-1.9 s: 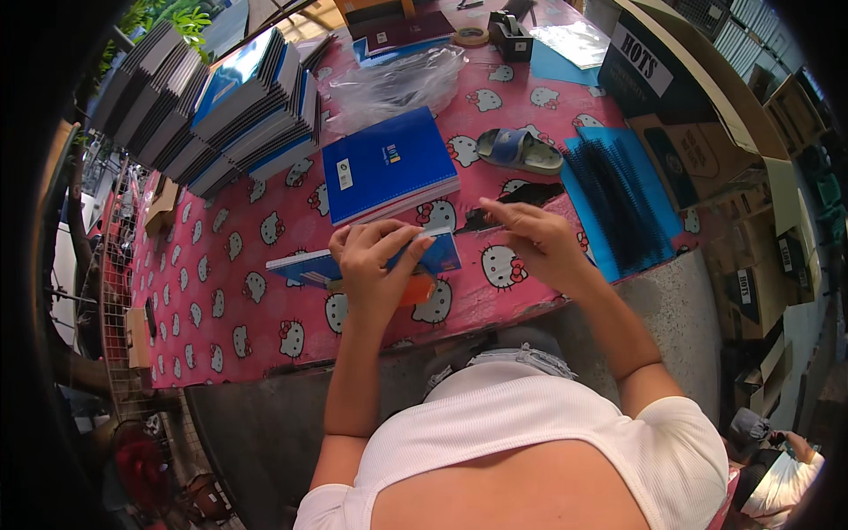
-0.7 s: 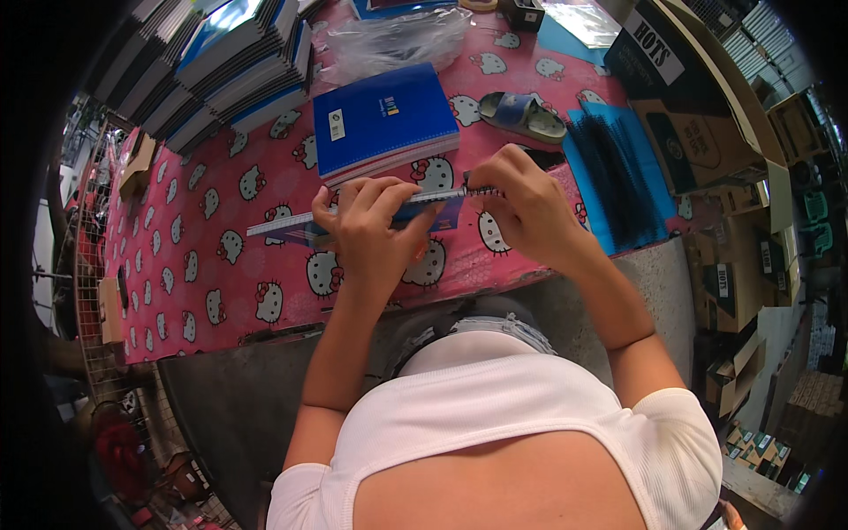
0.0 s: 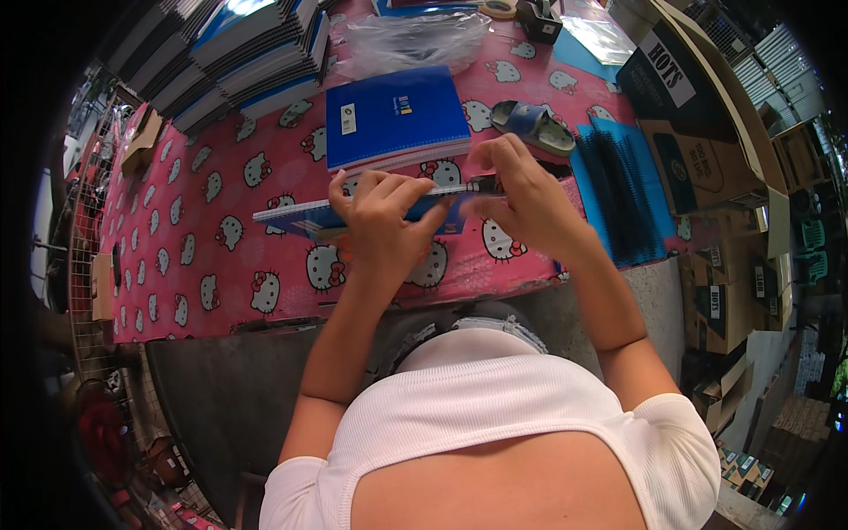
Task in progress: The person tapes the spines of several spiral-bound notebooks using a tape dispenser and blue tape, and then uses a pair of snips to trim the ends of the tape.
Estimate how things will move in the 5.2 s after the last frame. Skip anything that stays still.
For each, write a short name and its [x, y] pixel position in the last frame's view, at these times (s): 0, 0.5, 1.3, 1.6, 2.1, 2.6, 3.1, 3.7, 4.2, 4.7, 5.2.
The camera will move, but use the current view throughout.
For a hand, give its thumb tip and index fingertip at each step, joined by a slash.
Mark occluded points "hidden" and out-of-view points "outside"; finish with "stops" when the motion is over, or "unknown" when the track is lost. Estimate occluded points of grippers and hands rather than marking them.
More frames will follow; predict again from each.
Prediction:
light blue notebook: [358, 215] [359, 221] [366, 225] [365, 222] [369, 213] [375, 213] [389, 209] [387, 206] [395, 212] stops
blue and grey slide sandal: [533, 127] [520, 121] [498, 132] [494, 133] [450, 158] [453, 140] [465, 120] [381, 163] [365, 165] [352, 128] [318, 152]
black spiral binding coil: [510, 193] [511, 204] [516, 196] [511, 195] [457, 183] [476, 184] [470, 183] [469, 173] [465, 185] [445, 178] [439, 186]
left hand: [441, 203]/[430, 188] [440, 213]/[428, 201] [438, 209]/[421, 200] [427, 215]/[409, 200] [433, 209]/[409, 184] [402, 211]/[383, 192] [396, 205]/[363, 193] [364, 210]/[335, 193] [339, 215]/[319, 196] [324, 206]/[302, 194] [301, 209]/[278, 191]
right hand: [473, 191]/[476, 171] [511, 132]/[521, 121] [502, 184]/[476, 155] [497, 174]/[470, 155] [471, 178]/[449, 152] [466, 176]/[440, 152] [457, 166]/[437, 148] [420, 181]/[391, 158] [410, 172]/[382, 150] [394, 168]/[363, 147] [369, 183]/[335, 160]

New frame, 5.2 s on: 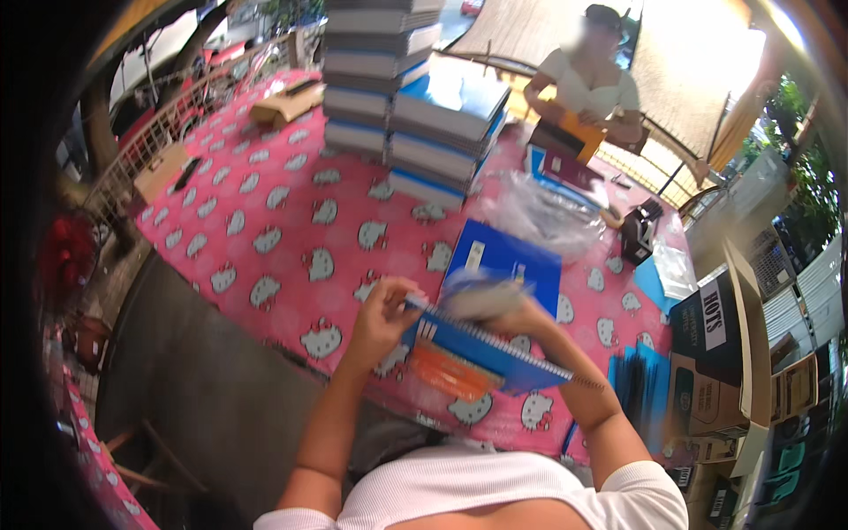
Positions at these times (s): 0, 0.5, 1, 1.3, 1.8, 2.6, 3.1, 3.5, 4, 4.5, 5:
light blue notebook: [480, 352] [472, 356] [485, 348] [522, 350] [536, 361] [356, 295] stops
dark blue notebook: [505, 265] [505, 265] [505, 265] [505, 265] [505, 265] [505, 265] [505, 265] [508, 272] [520, 273] [539, 336] [525, 341]
blue and grey slide sandal: [484, 295] [607, 299] [599, 320] stops
blue-handled snips: [568, 436] [568, 436] [568, 436] [548, 431] [520, 415] [548, 419] [558, 421] stops
black spiral binding coil: [510, 350] [478, 348] [497, 335] [541, 331] [550, 346] [394, 307] [394, 307] [394, 307] [394, 307] hidden hidden
left hand: [420, 312]/[413, 287] [404, 313]/[407, 294] [437, 296]/[435, 286] [500, 332]/[494, 321] [515, 354]/[520, 350] [292, 296]/[277, 290] [457, 358]/[454, 336] [463, 361]/[465, 341] [470, 352]/[464, 315] [479, 314]/[476, 296] [455, 319]/[442, 296]
right hand: [474, 324]/[460, 290] [602, 318]/[609, 314] [555, 430]/[582, 418] [529, 433]/[562, 416] [520, 407]/[518, 392] [456, 291]/[446, 279] [450, 286]/[439, 279] [449, 285]/[438, 281] [459, 273]/[449, 265] [568, 342]/[588, 321] [528, 364]/[535, 354]

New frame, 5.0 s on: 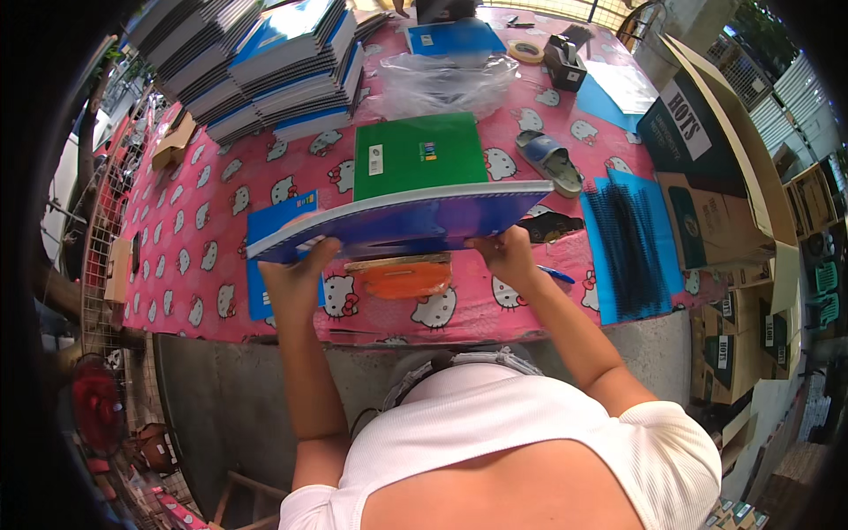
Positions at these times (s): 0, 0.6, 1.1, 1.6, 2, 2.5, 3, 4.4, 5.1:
dark blue notebook: [404, 223] [442, 243] [456, 236] [420, 260] [402, 271] [397, 251] [386, 248] stops
black spiral binding coil: hidden hidden [655, 230] [547, 248] [541, 265] [549, 238] [548, 233] [536, 244] [521, 252]
left hand: [334, 235]/[313, 220] [461, 257]/[454, 203] [467, 233]/[463, 220] [461, 273]/[465, 258] [465, 303]/[464, 287] [480, 243]/[468, 228] [469, 236]/[467, 216] [466, 244]/[459, 233] [461, 252]/[452, 226]
right hand: [468, 240]/[469, 226] [485, 259]/[489, 247] [652, 209]/[656, 198] [506, 257]/[494, 242] [511, 289]/[491, 280] [512, 233]/[500, 223] [506, 229]/[510, 211] [481, 232]/[491, 227] [482, 246]/[479, 240]

